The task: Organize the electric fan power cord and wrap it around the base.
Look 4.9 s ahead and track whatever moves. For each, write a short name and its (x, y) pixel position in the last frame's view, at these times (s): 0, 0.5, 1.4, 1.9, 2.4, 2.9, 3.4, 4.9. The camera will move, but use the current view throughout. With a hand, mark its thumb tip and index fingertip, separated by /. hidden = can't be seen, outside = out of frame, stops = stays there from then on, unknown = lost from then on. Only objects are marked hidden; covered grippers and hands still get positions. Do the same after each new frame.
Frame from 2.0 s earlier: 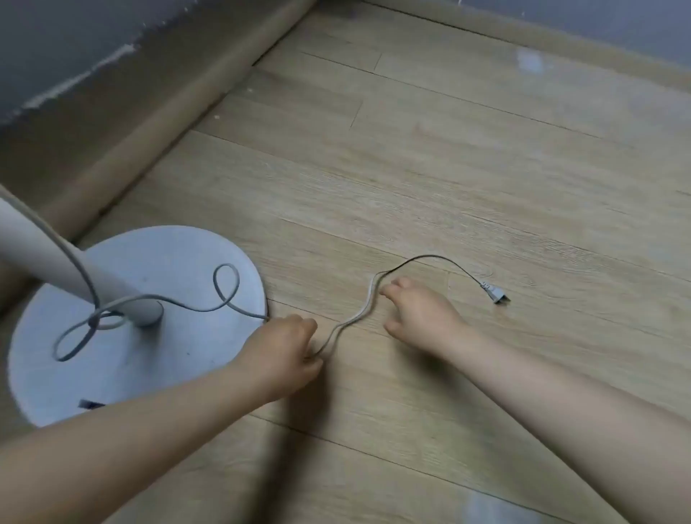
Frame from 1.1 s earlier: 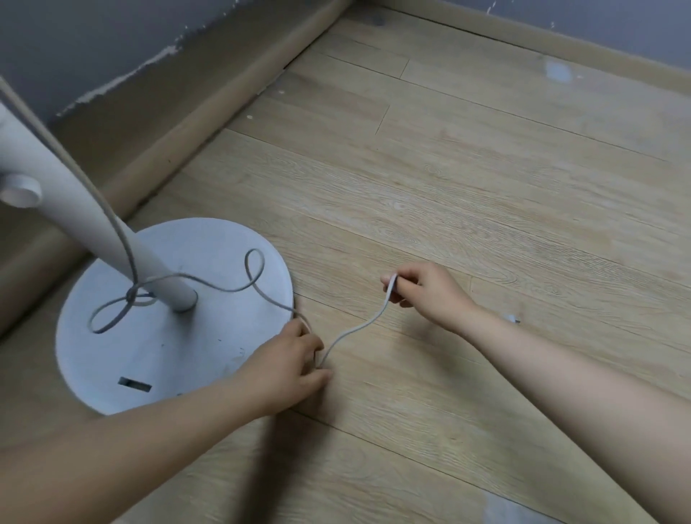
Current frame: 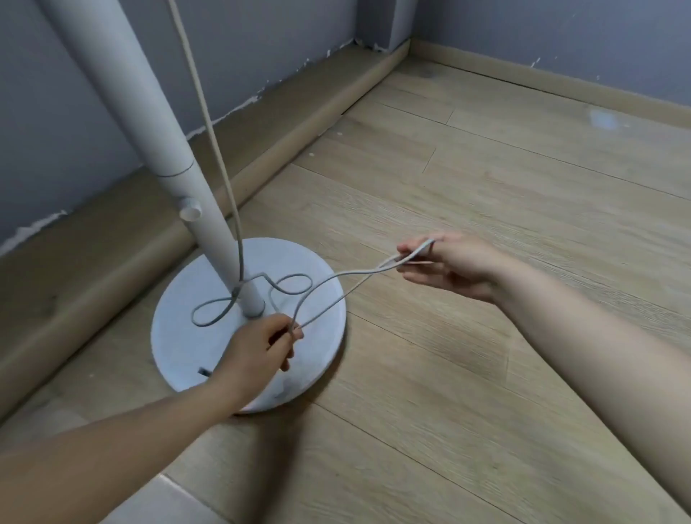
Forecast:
white power cord with plug: (297, 292) (250, 305) (260, 312) (260, 313) (260, 312) (258, 312) (255, 295) (263, 302)
left hand: (294, 330)/(297, 345) (219, 332)/(223, 342) (222, 324)/(160, 331) (218, 326)/(161, 334) (208, 327)/(164, 339) (198, 316)/(170, 333) (192, 310)/(186, 319) (180, 289)/(193, 309)
right hand: (408, 249)/(399, 251) (336, 275)/(341, 296) (325, 291)/(350, 289) (316, 291)/(334, 299) (313, 293)/(327, 298) (312, 300)/(327, 300) (315, 266)/(331, 273) (310, 263)/(324, 282)

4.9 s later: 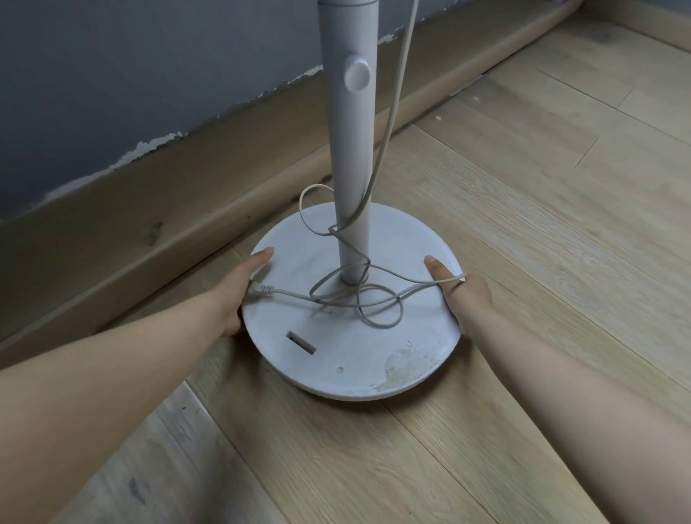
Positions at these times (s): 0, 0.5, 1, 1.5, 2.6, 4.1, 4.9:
left hand: (280, 250)/(285, 272) (300, 268)/(265, 288) (303, 275)/(272, 282) (293, 259)/(268, 277) unknown
right hand: (426, 255)/(433, 280) (426, 255)/(435, 281) (423, 259)/(429, 288) (429, 264)/(437, 297) unknown

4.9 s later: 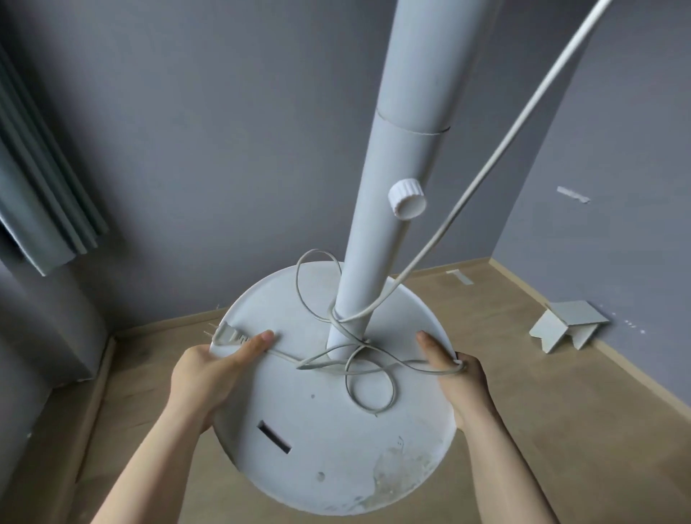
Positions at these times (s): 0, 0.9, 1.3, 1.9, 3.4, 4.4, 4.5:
white pedestal fan: (351, 322) (455, 228) (501, 224) (538, 206) (558, 169) (551, 165) (549, 165)
white power cord with plug: (356, 352) (460, 244) (503, 238) (539, 215) (561, 175) (555, 169) (553, 169)
left hand: (277, 332)/(254, 360) (421, 222)/(399, 240) (471, 211)/(447, 231) (512, 190)/(492, 207) (537, 165)/(526, 176) stops
right hand: (417, 336)/(422, 368) (499, 240)/(497, 259) (540, 237)/(536, 255) (574, 219)/(570, 234) (582, 175)/(582, 188) (569, 171)/(578, 175) (567, 170)/(576, 175)

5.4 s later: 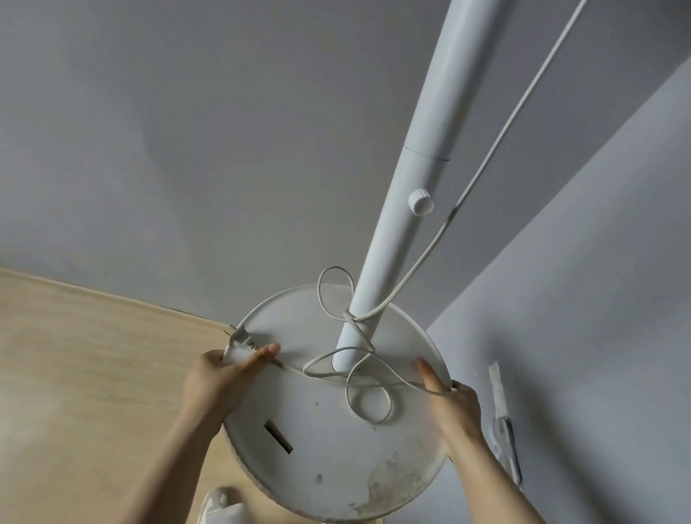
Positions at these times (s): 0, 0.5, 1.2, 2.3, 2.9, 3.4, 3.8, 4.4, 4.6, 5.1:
white pedestal fan: (356, 337) (337, 365) (311, 389) (302, 373) (294, 376) (290, 389) (290, 395) stops
white power cord with plug: (363, 361) (342, 382) (312, 402) (305, 380) (295, 385) (292, 396) stops
left hand: (279, 349)/(256, 370) (275, 379)/(257, 399) (267, 399)/(255, 411) (265, 387)/(256, 395) (262, 383)/(250, 388) (260, 398)/(250, 406) (262, 403)/(254, 412) (262, 403)/(256, 411) (263, 403)/(253, 409) (263, 403)/(251, 407)
right hand: (419, 359)/(430, 395) (385, 374)/(387, 397) (340, 394)/(344, 406) (328, 375)/(334, 386) (317, 379)/(321, 390) (313, 388)/(323, 392) (311, 393)/(316, 401) (312, 390)/(320, 398) stops

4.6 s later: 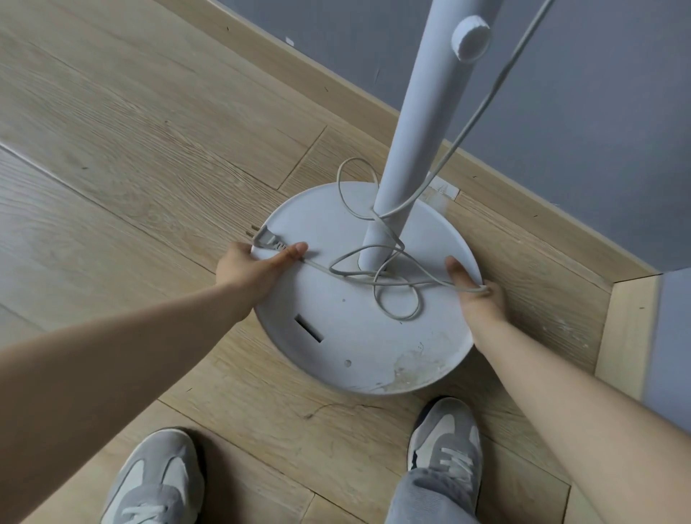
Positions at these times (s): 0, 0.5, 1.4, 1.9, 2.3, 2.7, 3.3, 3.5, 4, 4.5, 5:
white pedestal fan: (381, 244) (378, 246) (368, 244) (364, 248) (358, 251) (351, 260) (354, 256) (354, 254) (376, 259) (400, 262) (421, 264)
white power cord with plug: (389, 263) (386, 262) (376, 267) (371, 277) (366, 283) (362, 291) (364, 289) (366, 288) (385, 292) (406, 294) (425, 295)
left hand: (304, 240)/(274, 250) (303, 240)/(270, 243) (301, 238)/(264, 240) (304, 248)/(264, 250) (306, 253)/(261, 270) (307, 255)/(263, 267) (315, 254)/(262, 264) (316, 254)/(264, 265) (335, 258)/(280, 266) (365, 260)/(302, 268) (388, 266)/(325, 267)
right hand: (447, 255)/(452, 281) (447, 257)/(458, 281) (449, 258)/(456, 282) (444, 262)/(452, 288) (441, 270)/(457, 296) (439, 273)/(456, 299) (443, 276)/(453, 296) (443, 275)/(453, 294) (462, 282)/(475, 300) (487, 288)/(492, 306) (509, 294)/(511, 311)

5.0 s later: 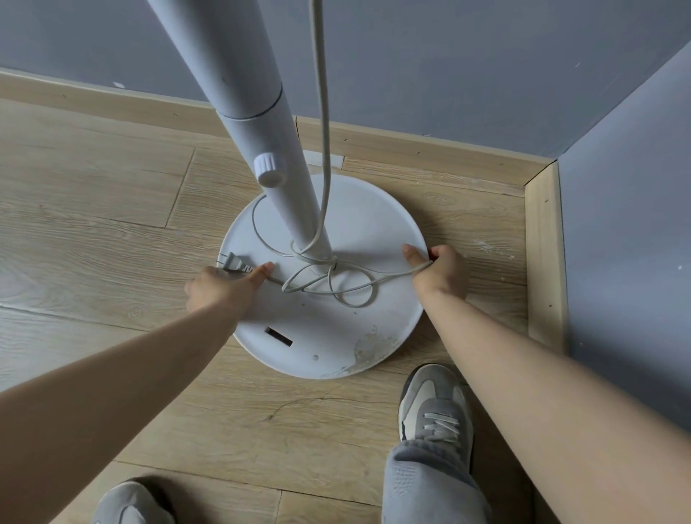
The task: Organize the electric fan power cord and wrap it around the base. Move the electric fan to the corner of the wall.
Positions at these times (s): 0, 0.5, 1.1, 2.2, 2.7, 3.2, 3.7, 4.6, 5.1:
white pedestal fan: (313, 244) (362, 238) (390, 234) (444, 230) (446, 227) (446, 227) (446, 227) outside outside
white power cord with plug: (330, 271) (380, 266) (414, 260) (450, 260) (460, 272) stops
left hand: (277, 259)/(233, 281) (325, 250)/(278, 263) (356, 263)/(300, 261) (397, 271)/(345, 259) (393, 265)/(343, 249) (440, 209)/(358, 184) unknown
right hand: (406, 240)/(421, 253) (448, 243)/(458, 261) (487, 247)/(488, 257) (479, 263)/(514, 244) (474, 278)/(519, 256) (548, 245)/(582, 213) unknown

